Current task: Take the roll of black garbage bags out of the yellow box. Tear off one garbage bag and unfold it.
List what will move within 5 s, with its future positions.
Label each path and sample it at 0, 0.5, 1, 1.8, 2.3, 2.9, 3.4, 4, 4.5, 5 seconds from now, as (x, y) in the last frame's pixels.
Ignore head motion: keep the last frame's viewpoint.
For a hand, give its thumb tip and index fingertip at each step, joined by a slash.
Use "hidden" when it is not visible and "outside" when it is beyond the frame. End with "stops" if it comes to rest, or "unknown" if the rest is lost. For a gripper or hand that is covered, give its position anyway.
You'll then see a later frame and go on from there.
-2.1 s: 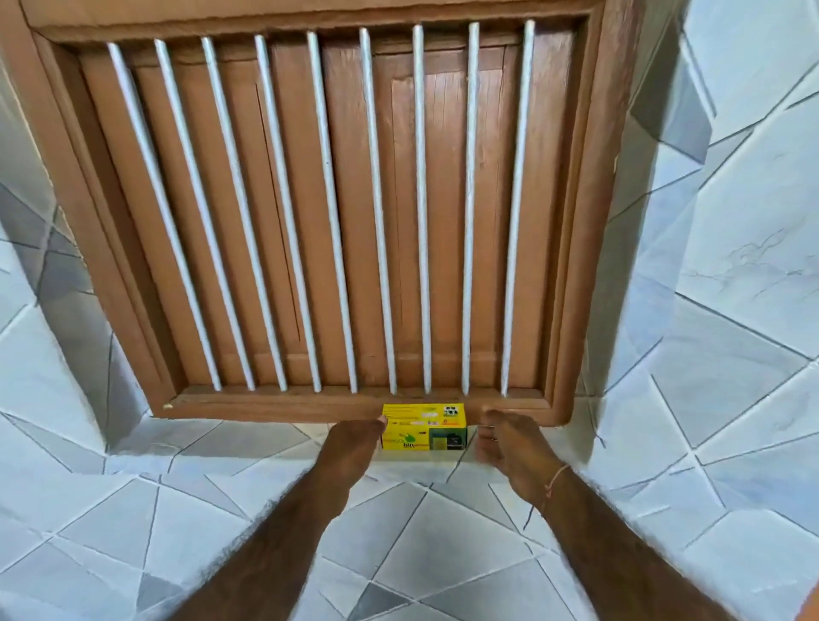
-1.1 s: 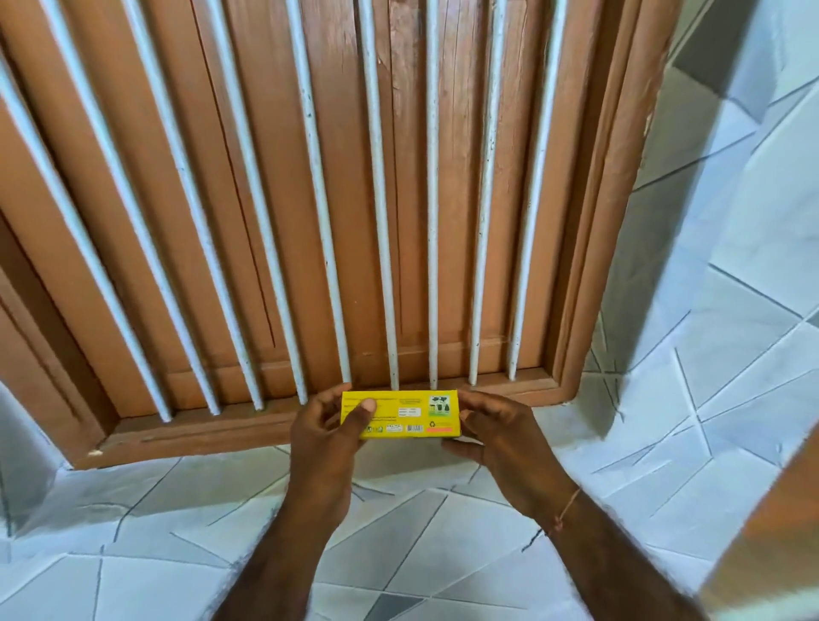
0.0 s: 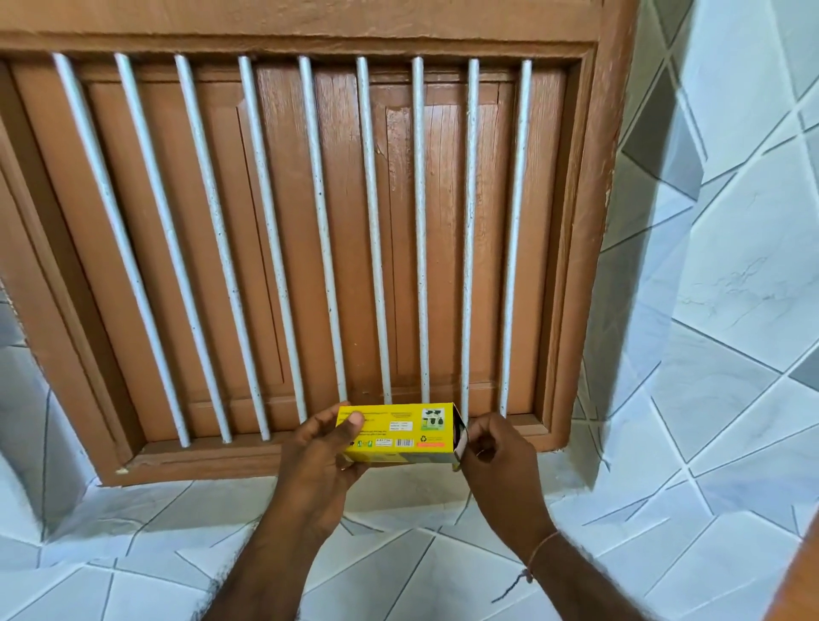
yellow cardboard box: (397, 433) (409, 432) (462, 407) (368, 470) (352, 478) stops
roll of black garbage bags: hidden hidden (474, 487) (491, 462) (435, 456) (455, 555) (491, 564) (511, 533) (525, 531) (522, 469)
black garbage bag: hidden hidden hidden hidden hidden (411, 479) (392, 486) (363, 486) (348, 486) (348, 533)
left hand: (361, 415)/(358, 405) (372, 416)/(369, 403) (464, 361)/(460, 323) (344, 442)/(339, 440) (429, 441)/(434, 440) (392, 407)/(402, 413) (334, 395)/(345, 394) (249, 410)/(251, 399) (196, 412)/(198, 402) (347, 388)/(352, 375)
right hand: (463, 447)/(467, 447) (487, 417)/(473, 399) (478, 451)/(453, 449) (511, 451)/(500, 457) (432, 457)/(430, 451) (438, 477)/(414, 487) (465, 522)/(452, 523) (479, 523)/(479, 505) (493, 533)/(487, 507) (509, 484)/(474, 427)

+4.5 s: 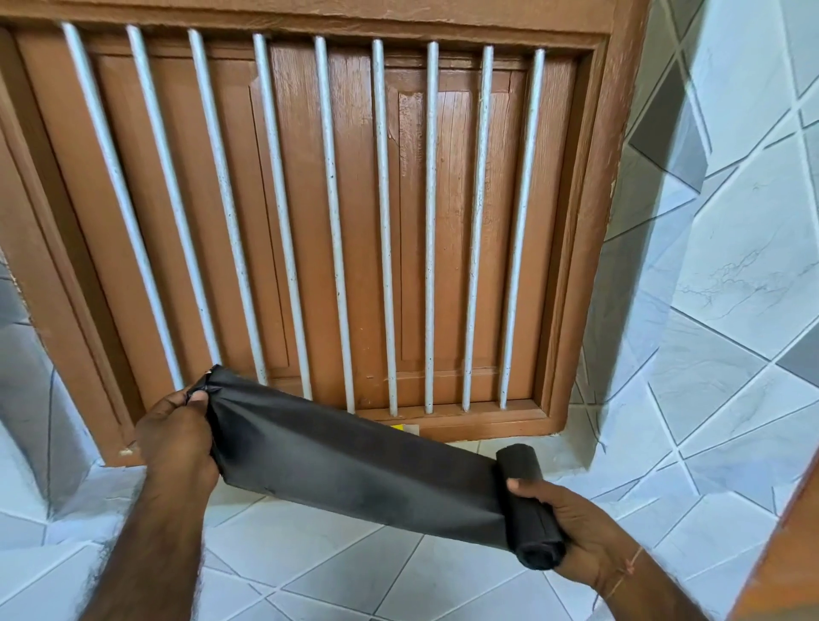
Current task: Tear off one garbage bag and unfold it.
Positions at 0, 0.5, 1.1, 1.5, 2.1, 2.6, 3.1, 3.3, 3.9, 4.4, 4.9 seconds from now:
roll of black garbage bags: (529, 506) (533, 444) (518, 500) (543, 530) (675, 598) (752, 604) (643, 569) (640, 564) (658, 501) (553, 498) (477, 479)
black garbage bag: (358, 464) (366, 504) (401, 466) (405, 497) outside outside outside outside outside outside outside
left hand: (207, 391)/(207, 382) (363, 367)/(366, 355) (413, 401)/(404, 421) (381, 420)/(372, 440) (576, 545)/(574, 536) (635, 565)/(604, 585) (572, 492)/(566, 541) (565, 486)/(566, 530) (437, 452)/(464, 489) (596, 599)/(510, 504) (408, 478)/(444, 497)
right hand: (500, 506)/(491, 485) (523, 456)/(483, 407) (497, 491)/(469, 468) (506, 513)/(498, 483) (624, 580)/(585, 511) (683, 580)/(646, 514) (586, 486)/(579, 462) (582, 470)/(579, 449) (627, 422)/(631, 424) (557, 410)/(534, 433) (500, 490)/(485, 431)

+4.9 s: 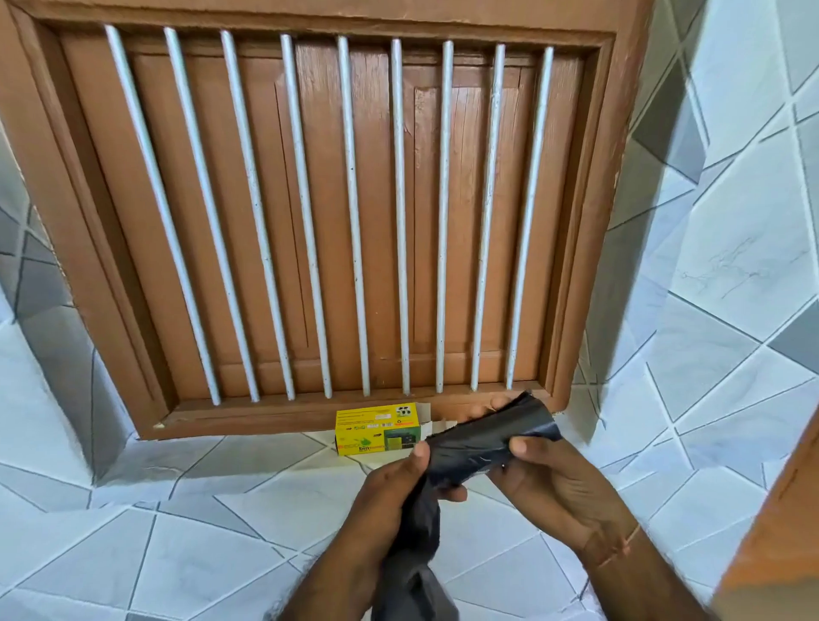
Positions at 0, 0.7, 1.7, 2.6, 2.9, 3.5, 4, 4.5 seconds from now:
yellow cardboard box: (377, 430) (401, 422) (386, 399) (405, 403) (406, 392) (406, 385) (412, 386) (423, 386)
roll of black garbage bags: (489, 442) (486, 393) (447, 394) (432, 400) (432, 385) (428, 378) hidden hidden
black garbage bag: (412, 563) (380, 486) (366, 466) (389, 467) (389, 460) (389, 452) (398, 450) (410, 451)
left hand: (427, 441)/(458, 460) (404, 429)/(410, 390) (391, 413)/(388, 371) (417, 421)/(408, 378) (419, 412)/(407, 369) (415, 403)/(405, 361) (421, 397)/(413, 358) (434, 395)/(419, 356)
right hand: (511, 448)/(496, 400) (489, 398)/(490, 378) (453, 416)/(451, 382) (429, 396)/(435, 378) (457, 378)/(452, 370) (454, 370)/(449, 340) (439, 377)/(440, 368) (445, 377)/(444, 379)

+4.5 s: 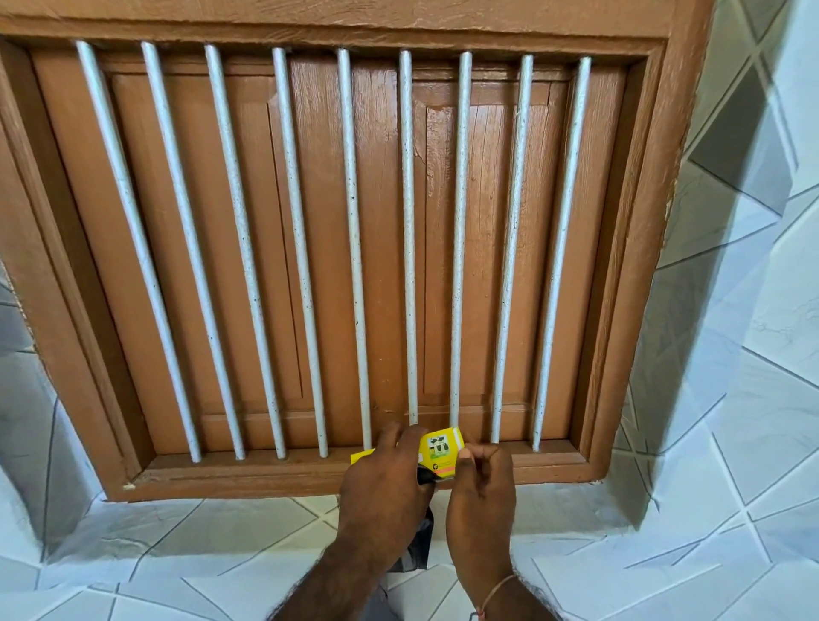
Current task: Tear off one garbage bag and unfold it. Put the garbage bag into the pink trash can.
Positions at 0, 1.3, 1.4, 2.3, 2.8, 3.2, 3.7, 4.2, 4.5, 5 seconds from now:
yellow cardboard box: (433, 455) (448, 496) (447, 496) hidden hidden (468, 522) stops
black garbage bag: (416, 544) (404, 599) (402, 597) (576, 544) outside hidden hidden hidden hidden hidden
left hand: (446, 468)/(429, 417) (419, 519)/(417, 491) (411, 509)/(410, 487) (544, 444)/(573, 456) (476, 581)/(393, 538) unknown
right hand: (461, 445)/(459, 448) (488, 481)/(491, 480) (486, 497)/(486, 485) outside outside unknown

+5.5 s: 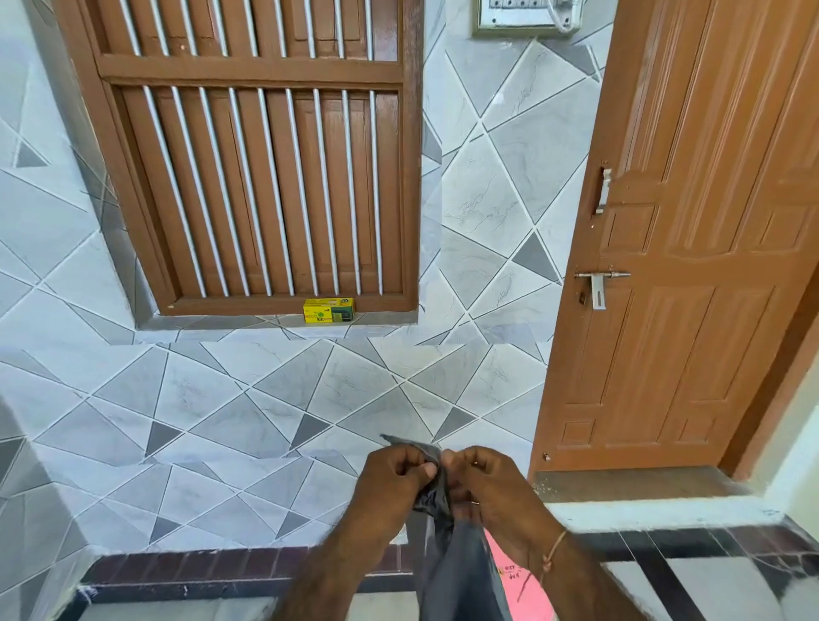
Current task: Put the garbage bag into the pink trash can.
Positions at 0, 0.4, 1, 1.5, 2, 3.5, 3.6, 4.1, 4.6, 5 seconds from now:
black garbage bag: (448, 551) (446, 565) (430, 584) (431, 577) (412, 591) (435, 554) (429, 562) (420, 522) (416, 482) (435, 534)
left hand: (432, 468)/(438, 476) (440, 493)/(426, 476) (458, 514)/(435, 488) (455, 505)/(431, 485) (454, 516)/(433, 486) (405, 470)/(422, 455) (404, 473)/(427, 454) (354, 478)/(367, 470) (361, 465)/(347, 415) (374, 468)/(406, 423)
right hand: (435, 457)/(443, 477) (453, 467)/(450, 478) (429, 486)/(422, 500) (432, 483)/(435, 493) (434, 484)/(439, 493) (421, 513)/(448, 437) (413, 511)/(416, 460) (496, 490)/(478, 472) (508, 528)/(487, 494) (477, 463)/(459, 453)

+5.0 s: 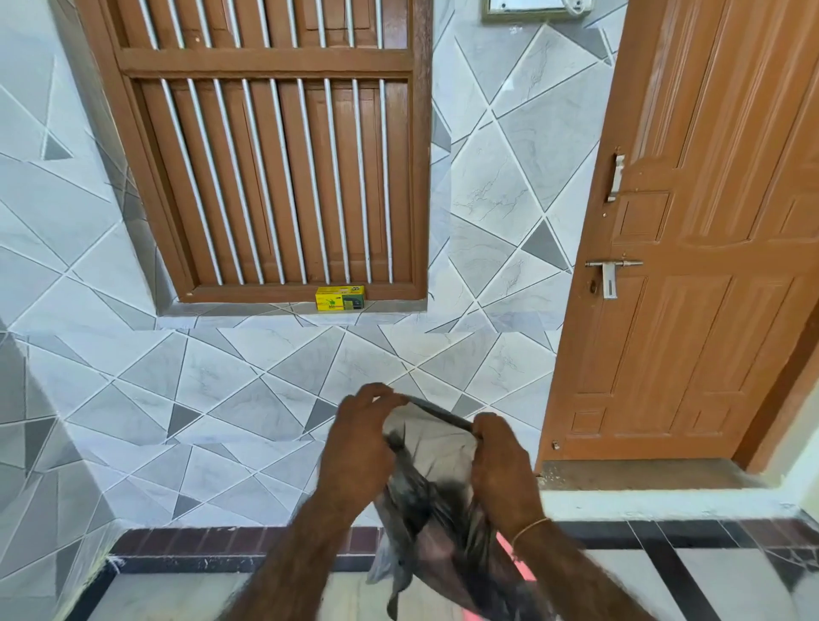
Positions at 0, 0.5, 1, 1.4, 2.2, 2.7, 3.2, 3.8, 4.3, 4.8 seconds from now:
black garbage bag: (438, 506) (430, 502) (454, 495) (477, 508) (474, 473) (497, 532) (451, 520) (456, 479) (476, 329) (481, 536)
left hand: (381, 444)/(411, 402) (340, 521)/(359, 474) (341, 473)/(320, 444) (443, 489)/(446, 484) (378, 468)/(344, 432) (459, 420)/(492, 415) (377, 438)/(400, 445) (360, 478)/(360, 463) (359, 324)/(335, 291) (375, 484)/(377, 441)
right hand: (479, 441)/(462, 431) (519, 474)/(514, 462) (554, 520)/(542, 469) (504, 475)/(474, 407) (592, 486)/(581, 402) (488, 445)/(476, 430) (514, 449)/(496, 433) (557, 470)/(555, 447) (615, 354)/(617, 347) (592, 526)/(599, 496)

